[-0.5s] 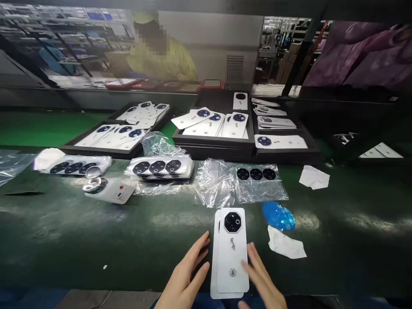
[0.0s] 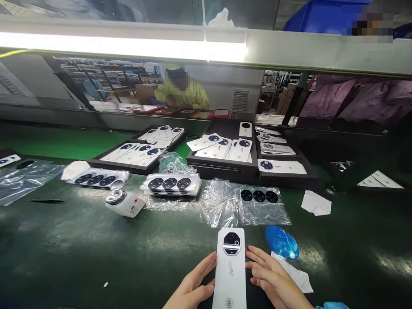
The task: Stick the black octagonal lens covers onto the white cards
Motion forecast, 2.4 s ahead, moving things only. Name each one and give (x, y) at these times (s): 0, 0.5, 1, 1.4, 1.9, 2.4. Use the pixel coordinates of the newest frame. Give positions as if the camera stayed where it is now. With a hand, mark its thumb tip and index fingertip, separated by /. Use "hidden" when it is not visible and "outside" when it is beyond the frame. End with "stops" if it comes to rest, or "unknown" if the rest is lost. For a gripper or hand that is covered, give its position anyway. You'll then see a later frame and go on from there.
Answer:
stack of white cards with black octagonal lens covers: (230, 273) (234, 274) (234, 274) (232, 273) (233, 269) (229, 255)
left hand: (209, 282)/(218, 255) (209, 280)/(216, 253) (211, 273)/(218, 247) (210, 274)/(216, 247) (207, 274)/(215, 245) (212, 267)/(213, 237)
right hand: (249, 265)/(244, 246) (248, 267)/(241, 238) (243, 247)/(237, 234) (241, 254)/(235, 228) (239, 247)/(234, 223) (238, 250)/(234, 230)

